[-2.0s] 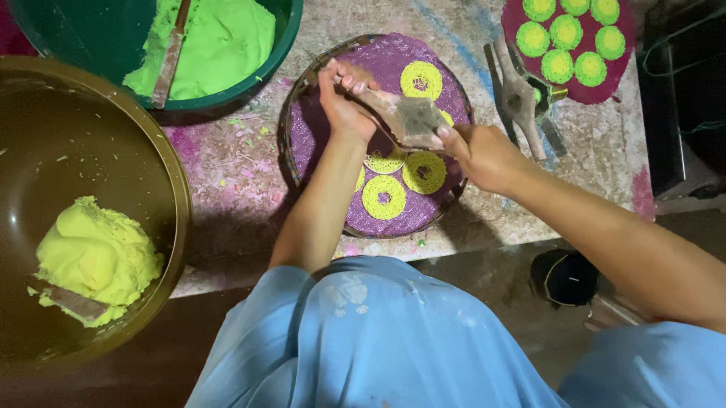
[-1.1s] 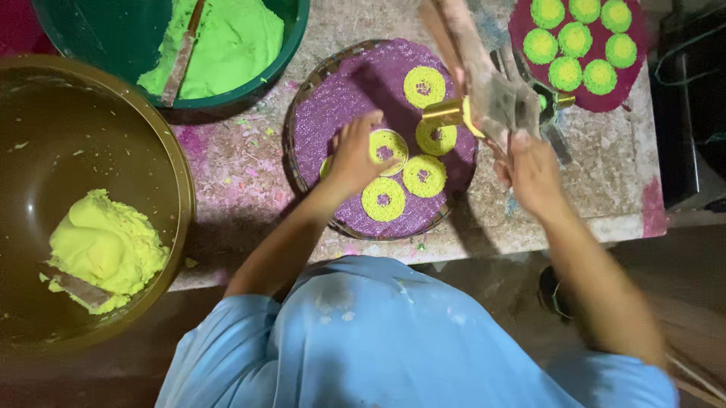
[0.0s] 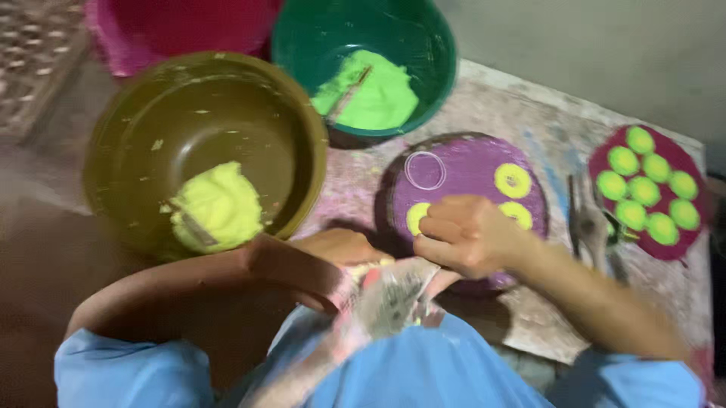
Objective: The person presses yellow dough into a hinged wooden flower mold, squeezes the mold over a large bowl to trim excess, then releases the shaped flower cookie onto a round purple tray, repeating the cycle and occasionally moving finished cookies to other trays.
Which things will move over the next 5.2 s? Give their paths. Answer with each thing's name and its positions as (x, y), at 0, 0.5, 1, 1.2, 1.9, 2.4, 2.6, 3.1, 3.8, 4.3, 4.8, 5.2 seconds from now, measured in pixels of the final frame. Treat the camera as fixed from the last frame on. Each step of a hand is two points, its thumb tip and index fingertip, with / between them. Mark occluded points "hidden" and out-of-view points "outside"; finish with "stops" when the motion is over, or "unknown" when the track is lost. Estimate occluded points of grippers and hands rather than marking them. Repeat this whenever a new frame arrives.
wooden dough press with brass nozzle and yellow dough: (380, 297) (238, 295) (169, 153) (111, 158) (105, 163) (158, 169) (179, 172) (133, 146) (130, 143) (148, 139) (178, 163) (148, 166)
flat spatula with yellow dough: (193, 226) (193, 226) (193, 226) (173, 208) (201, 199) (200, 173) (176, 163) (102, 155) (151, 141) (199, 144) (190, 172) (124, 174)
left hand: (365, 295)/(378, 273) (197, 279)/(223, 251) (165, 194)/(183, 188) (133, 178)/(129, 164) (138, 171)/(112, 150) (183, 187)/(166, 149) (195, 190)/(184, 152) (160, 158)/(150, 136) (154, 155)/(137, 130) (172, 148)/(158, 128) (180, 179)/(147, 137) (162, 182)/(161, 160)
right hand: (424, 299)/(430, 249) (282, 284)/(298, 274) (237, 135)/(218, 112) (202, 220)/(215, 209) (228, 204)/(221, 204) (242, 172)/(240, 170) (219, 170)/(219, 165) (205, 180)/(160, 128) (213, 180)/(193, 158) (235, 175)/(231, 172) (211, 183)/(220, 179) (196, 184)/(187, 174)

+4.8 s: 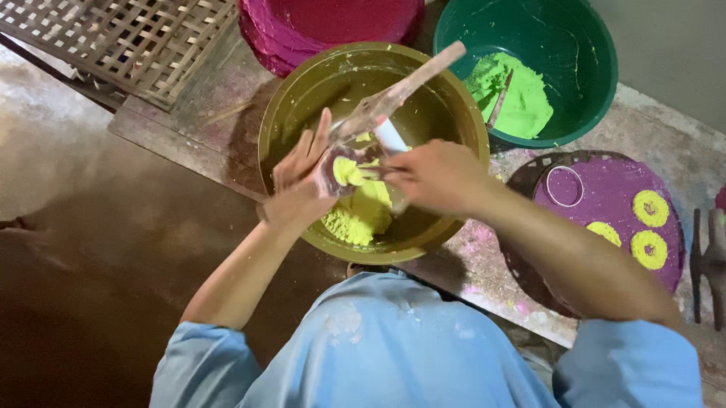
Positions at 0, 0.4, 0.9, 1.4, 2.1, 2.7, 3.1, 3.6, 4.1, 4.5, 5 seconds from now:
wooden dough press with brass nozzle and yellow dough: (346, 156) (316, 156) (298, 136) (310, 128) (299, 137) (328, 132) (284, 126) (493, 263) (622, 304) (723, 327) outside
round woven tray with purple mat: (605, 236) (605, 236) (605, 236) (605, 236) (605, 236) (605, 236) (605, 236) (605, 236) (605, 236) (580, 242) (595, 239)
flat spatula with yellow dough: (380, 171) (363, 173) (354, 153) (350, 151) (398, 107) (367, 129) (341, 197) (338, 218) (336, 238) stops
left hand: (350, 174)/(319, 127) (326, 173)/(328, 150) (322, 157)/(309, 127) (321, 149)/(312, 118) (308, 182)/(317, 157) (344, 173)/(344, 145) (314, 173)/(315, 147) (468, 286)/(462, 260) (587, 309)/(595, 279) (561, 189)/(550, 175) (532, 258)/(516, 222)
right hand: (397, 185)/(397, 179) (424, 191)/(414, 179) (399, 180)/(384, 159) (379, 181)/(371, 168) (429, 128)/(413, 97) (382, 152)/(378, 149) (368, 184)/(356, 152) (586, 291)/(591, 272) (679, 368)/(679, 293) (676, 377)/(670, 333) (683, 364)/(675, 326)

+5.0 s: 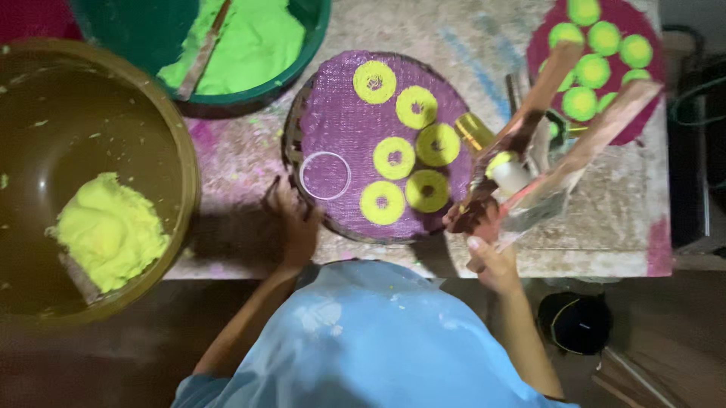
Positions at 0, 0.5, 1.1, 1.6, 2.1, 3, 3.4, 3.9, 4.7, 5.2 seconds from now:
wooden dough press with brass nozzle and yellow dough: (522, 179) (495, 179) (492, 185) (389, 196) (365, 161) (348, 164) (368, 143) (446, 124) (489, 137) (380, 173)
white plastic ring: (324, 176) (333, 187) (344, 189) (334, 188) (334, 188) (334, 188) (334, 188) (338, 184) (340, 170) (340, 170)
left hand: (323, 197)/(292, 167) (345, 215)/(324, 157) (355, 221)/(334, 155) (279, 132)/(318, 92) (250, 108)/(268, 98) (246, 100)/(267, 104) (276, 84)/(307, 84) (348, 215)/(337, 147) (301, 132)/(288, 97) (248, 99)/(309, 83)
right hand: (472, 245)/(472, 206) (448, 247)/(449, 202) (448, 253)/(450, 214) (450, 216)/(412, 234) (403, 174)/(410, 222) (384, 180)/(402, 216) (406, 166)/(415, 180) (472, 172)/(436, 167) (509, 193)/(470, 186) (435, 181)/(415, 211)

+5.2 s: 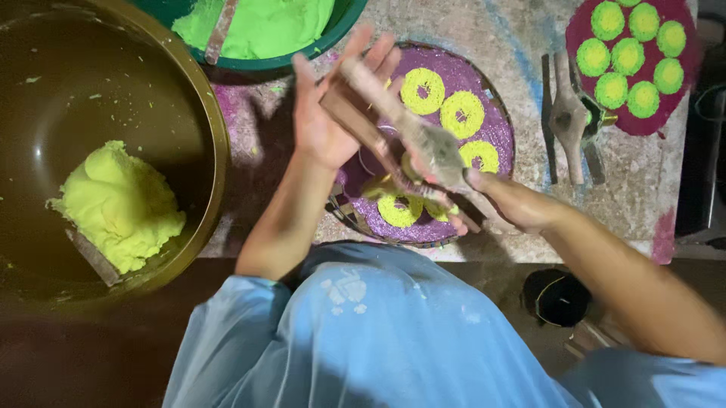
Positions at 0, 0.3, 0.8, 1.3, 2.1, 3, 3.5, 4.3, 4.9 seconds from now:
wooden dough press with brass nozzle and yellow dough: (425, 159) (413, 129) (417, 125) (402, 138) (549, 136) (475, 143) (200, 327) (26, 155) outside
white plastic ring: (379, 154) (379, 154) (379, 154) (379, 154) (383, 152) (340, 121) (328, 119) stops
flat spatula with yellow dough: (93, 256) (93, 256) (93, 256) (93, 256) (93, 256) (93, 256) (93, 256) (93, 256) (69, 171)
left hand: (293, 70)/(360, 56) (281, 48)/(318, 66) (301, 50)/(327, 70) (293, 57)/(316, 80) (378, 184)/(373, 112) (353, 178)/(327, 109) (186, 316)/(208, 280) (49, 214)/(71, 213) outside
right hand: (478, 169)/(448, 197) (453, 144)/(462, 183) (443, 141)/(456, 154) (435, 146)/(447, 171) (563, 180)/(519, 183) (477, 187)/(472, 189) (243, 319)/(237, 259) (62, 166)/outside (110, 191)/(124, 187)

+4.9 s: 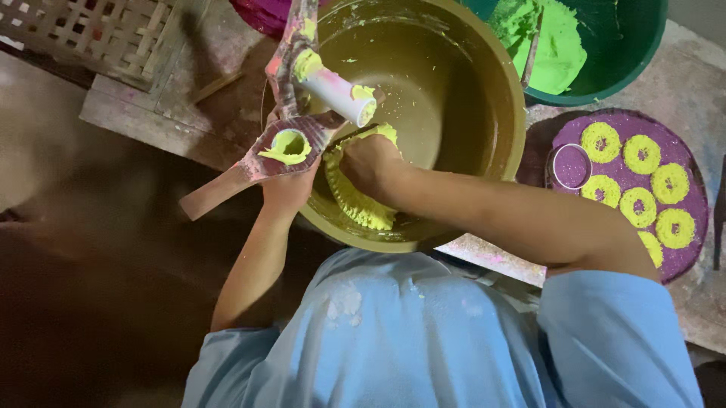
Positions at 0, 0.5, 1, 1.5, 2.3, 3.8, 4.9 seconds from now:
wooden dough press with brass nozzle and yellow dough: (295, 130) (305, 124) (370, 146) (324, 101) (530, 201) (716, 231) (716, 238)
round woven tray with purple mat: (627, 195) (627, 195) (627, 195) (627, 195) (627, 195) (578, 206) (658, 201)
flat spatula with yellow dough: (340, 147) (409, 207) (398, 161) (376, 119) hidden (372, 212) (372, 212)
left hand: (320, 145)/(305, 125) (336, 136)/(333, 116) (378, 173)/(380, 134) (352, 118)/(347, 83) (489, 239)/(500, 204) (504, 206)/(509, 195) (582, 197)/(582, 160)
right hand: (362, 172)/(367, 172) (433, 211)/(420, 205) (422, 177)/(412, 167) (410, 157)/(399, 123) (679, 187)/(621, 106) (696, 280)/(683, 246) outside/(684, 262)

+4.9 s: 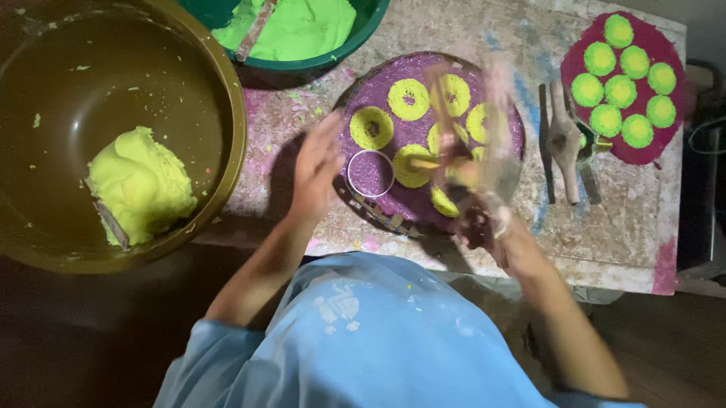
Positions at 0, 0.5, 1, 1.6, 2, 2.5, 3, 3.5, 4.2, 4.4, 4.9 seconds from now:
wooden dough press with brass nozzle and yellow dough: (474, 170) (403, 150) (395, 147) (390, 146) (405, 135) (453, 124) (522, 154) (648, 245) (616, 255) stops
wooden dough press with green dough: (565, 142) (565, 142) (565, 142) (565, 142) (565, 142) (565, 142) (565, 142) (565, 142) (561, 141) (583, 137) (424, 163)
white plastic ring: (370, 173) (370, 173) (370, 173) (370, 173) (370, 173) (369, 173) (356, 167) (298, 198) (298, 193) stops
left hand: (334, 157)/(333, 119) (296, 83)/(324, 86) (301, 91)/(319, 95) (295, 89)/(318, 94) (323, 73)/(361, 79) (373, 198)/(347, 139) (367, 198)/(336, 144) (313, 209)/(289, 173) (340, 171)/(328, 142) (348, 161)/(341, 128) (318, 61)/(372, 69)
right hand: (496, 223)/(465, 200) (452, 165)/(448, 206) (430, 164)/(434, 190) (423, 163)/(438, 194) (439, 152)/(438, 172) (477, 168)/(450, 179) (526, 202)/(496, 188) (590, 257)/(611, 267) (548, 184)/(606, 173) (569, 198)/(578, 194) (464, 180)/(443, 214)

